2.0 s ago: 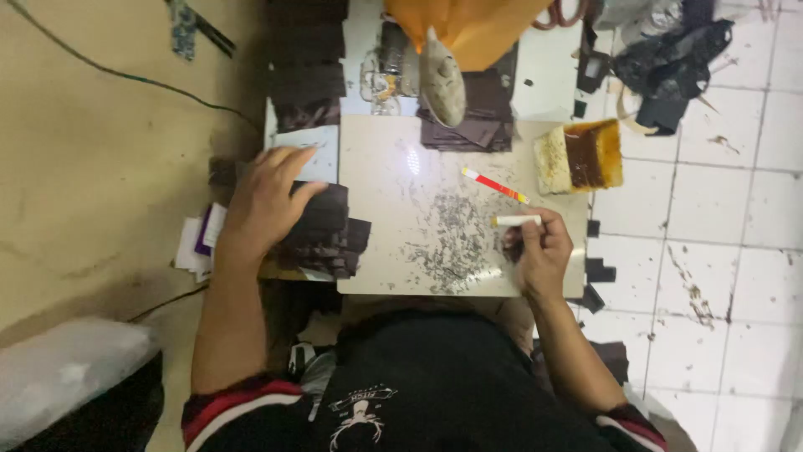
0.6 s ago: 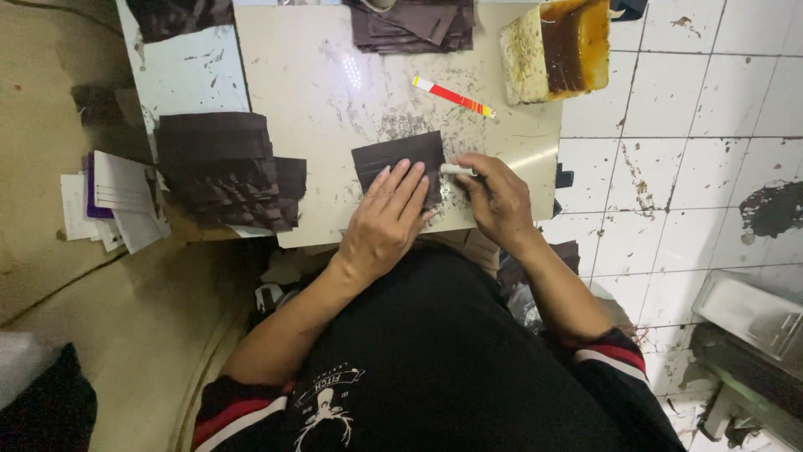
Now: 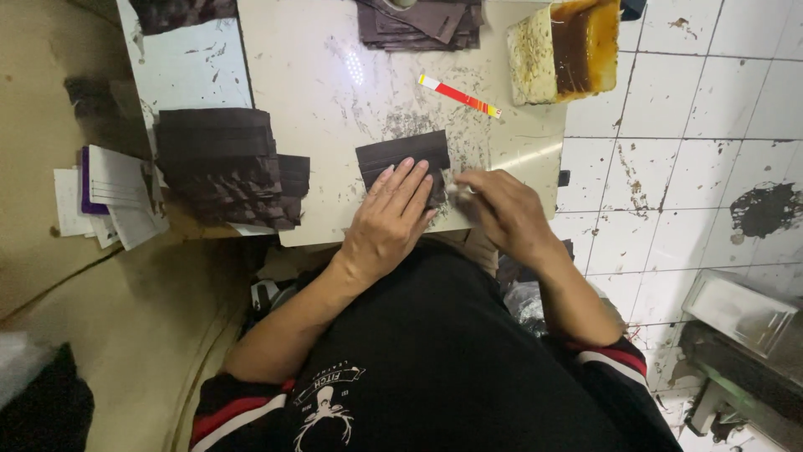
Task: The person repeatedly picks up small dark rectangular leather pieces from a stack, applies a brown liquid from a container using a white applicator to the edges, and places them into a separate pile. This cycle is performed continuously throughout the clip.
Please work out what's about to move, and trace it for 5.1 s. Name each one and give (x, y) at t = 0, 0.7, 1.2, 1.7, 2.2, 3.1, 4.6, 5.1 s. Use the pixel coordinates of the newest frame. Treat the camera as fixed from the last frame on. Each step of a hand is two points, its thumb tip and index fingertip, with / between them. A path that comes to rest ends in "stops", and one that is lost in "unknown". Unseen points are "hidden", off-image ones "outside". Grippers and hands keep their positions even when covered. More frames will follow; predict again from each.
white glue applicator stick: (462, 188) (414, 205) (373, 189) (403, 213) (372, 190) (513, 179) (475, 154) (507, 144)
dark leather panel with lining: (403, 166) (398, 174) (398, 174) (398, 174) (398, 174) (413, 178) (193, 50) (193, 50)
left hand: (437, 208)/(432, 177) (354, 160)/(351, 140) (359, 163)/(349, 140) (358, 163)/(349, 139) (357, 164)/(350, 140) (401, 177)/(394, 136) (238, 152)/(223, 103) (241, 160)/(220, 106)
right hand: (470, 193)/(456, 176) (427, 213)/(430, 191) (379, 195)/(376, 182) (411, 215)/(410, 196) (378, 196)/(373, 185) (527, 182)/(538, 160) (483, 153)/(496, 130) (516, 142)/(508, 130)

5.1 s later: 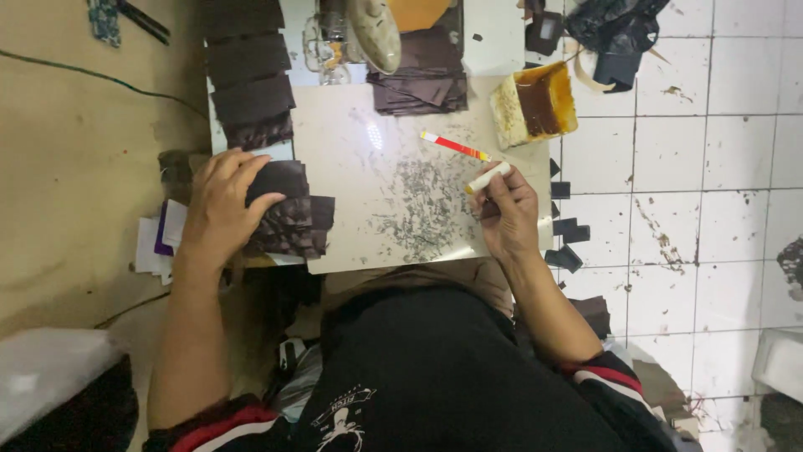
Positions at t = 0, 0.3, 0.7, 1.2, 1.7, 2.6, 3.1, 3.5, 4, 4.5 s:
white glue applicator stick: (488, 177) (489, 179) (493, 192) (460, 206) (450, 205) (619, 283) (391, 226) (379, 225) (403, 244) (434, 242)
dark leather panel with lining: (276, 201) (277, 204) (404, 223) (407, 203) (407, 203) (409, 207) stops
left hand: (280, 199)/(268, 159) (274, 189)/(267, 162) (401, 201)/(406, 196) (443, 241)/(435, 214) (440, 237)/(434, 213) (376, 206)/(373, 193) (369, 206)/(364, 191) (368, 207)/(362, 191) (368, 208)/(363, 191) (363, 204)/(363, 190)
right hand: (494, 174)/(489, 166) (497, 176)/(495, 169) (498, 193)/(504, 178) (462, 207)/(461, 194) (452, 209)/(450, 200) (647, 293)/(672, 281) (390, 231)/(395, 218) (382, 228)/(380, 223) (408, 244)/(403, 229) (439, 243)/(446, 228)

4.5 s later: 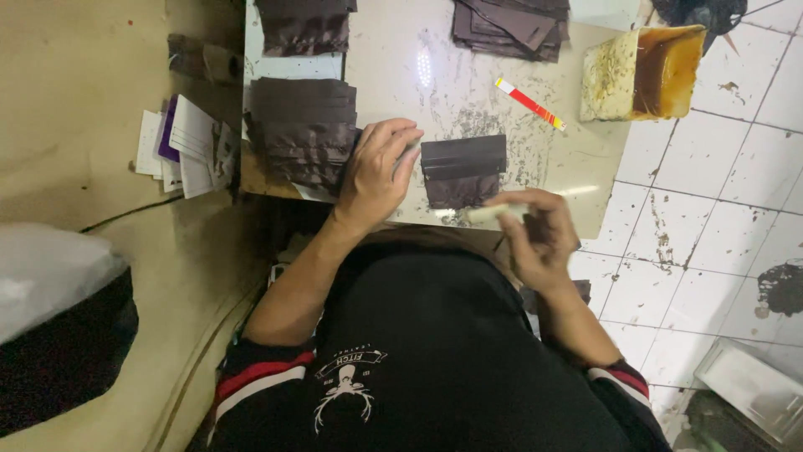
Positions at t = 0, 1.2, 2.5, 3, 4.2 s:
white glue applicator stick: (494, 212) (550, 153) (593, 166) (584, 165) (585, 163)
dark leather panel with lining: (463, 171) (319, 54) (313, 49) stops
loose stack of dark leather pieces: (508, 28) (508, 28) (508, 28) (536, 8) (532, 20)
left hand: (417, 151)/(422, 134) (300, 31)/(302, 11) outside (532, 2)/outside (540, 28)/outside
right hand: (500, 213)/(512, 199) (563, 152)/(570, 145) (605, 167)/(616, 152) (591, 168)/(605, 152) (591, 167)/(601, 150)

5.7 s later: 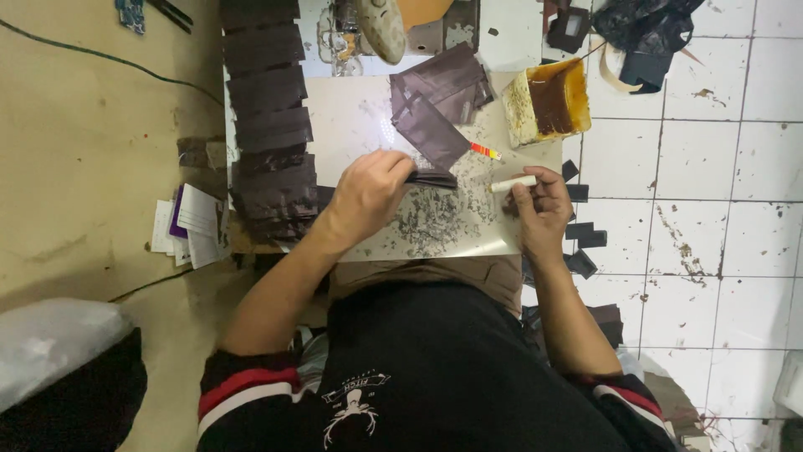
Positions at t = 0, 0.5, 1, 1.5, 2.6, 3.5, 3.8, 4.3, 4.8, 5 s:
white glue applicator stick: (513, 183) (513, 182) (512, 181) (526, 182) (558, 96) (579, 102) (647, 160) (633, 183) (470, 178) (461, 176)
small bundle of dark leather pieces: (429, 180) (446, 145) (443, 99) (452, 97) (350, 217) (351, 207) (348, 206) (329, 212) stops
small dark rectangular leather piece: hidden hidden hidden hidden hidden hidden hidden (426, 224) (425, 206) (424, 207)
left hand: (407, 184)/(411, 172) (422, 153)/(431, 126) (448, 91)/(435, 61) (446, 126)/(451, 118) (348, 230)/(340, 214) (347, 222)/(334, 199) (342, 218)/(338, 212) (421, 215)/(421, 208) (424, 198)/(418, 189) (423, 198)/(417, 189)
right hand: (518, 186)/(529, 171) (519, 184)/(530, 170) (518, 184)/(526, 170) (531, 183)/(540, 170) (569, 93)/(565, 86) (584, 99)/(584, 90) (646, 142)/(636, 127) (657, 167)/(673, 156) (477, 177)/(478, 163) (465, 175)/(465, 164)

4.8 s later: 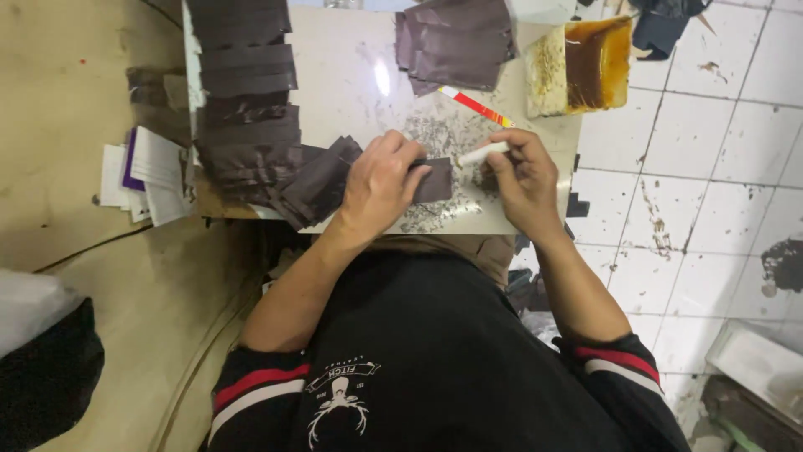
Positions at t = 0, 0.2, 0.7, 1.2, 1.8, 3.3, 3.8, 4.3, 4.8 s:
white glue applicator stick: (482, 153) (472, 150) (463, 153) (460, 174) (449, 205) (584, 145) (579, 43) (612, 94) (473, 133)
left hand: (426, 170)/(421, 159) (425, 170)/(420, 158) (424, 168)/(418, 160) (428, 173)/(419, 163) (424, 174)/(418, 164) (425, 165)/(418, 156) (419, 154)/(412, 126) (420, 158)/(407, 131) (418, 164)/(405, 135)
right hand: (491, 152)/(493, 136) (478, 148)/(479, 136) (472, 153)/(472, 140) (465, 175)/(464, 164) (457, 208)/(448, 197) (592, 156)/(591, 143) (584, 39)/(581, 38) (624, 80)/(625, 86) (484, 131)/(481, 113)

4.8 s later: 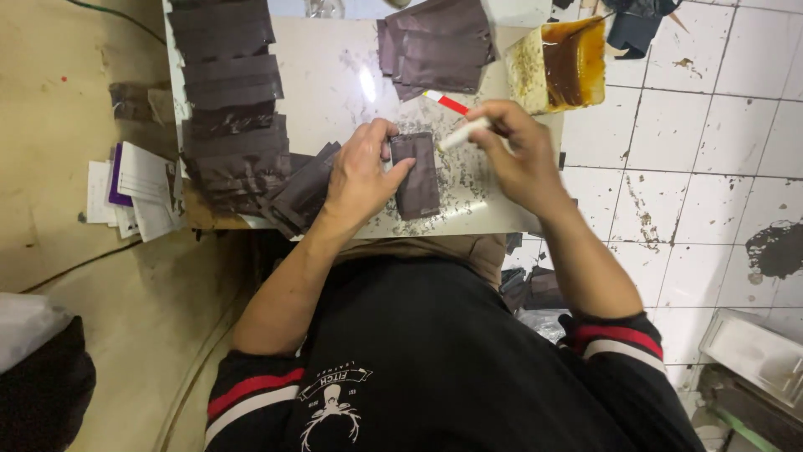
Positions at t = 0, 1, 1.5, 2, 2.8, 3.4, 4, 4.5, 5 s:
white glue applicator stick: (462, 133) (442, 184) (457, 169) (472, 155) (456, 179) (451, 187) (463, 181) (472, 220) (484, 128)
small dark rectangular leather piece: (415, 176) (413, 173) (415, 174) (416, 174) (417, 171) (417, 174) (418, 166) (383, 135) (326, 25)
left hand: (409, 167)/(395, 139) (406, 166)/(393, 139) (407, 154)/(397, 143) (405, 184)/(363, 132) (415, 181)/(371, 134) (437, 196)/(402, 168) (420, 171)/(411, 160) (381, 146)/(370, 136) (314, 18)/outside
right hand: (472, 131)/(469, 114) (450, 185)/(444, 177) (451, 207)/(444, 204) (477, 153)/(478, 142) (455, 181)/(454, 170) (452, 195)/(451, 186) (472, 198)/(461, 186) (487, 228)/(479, 218) (502, 126)/(504, 111)

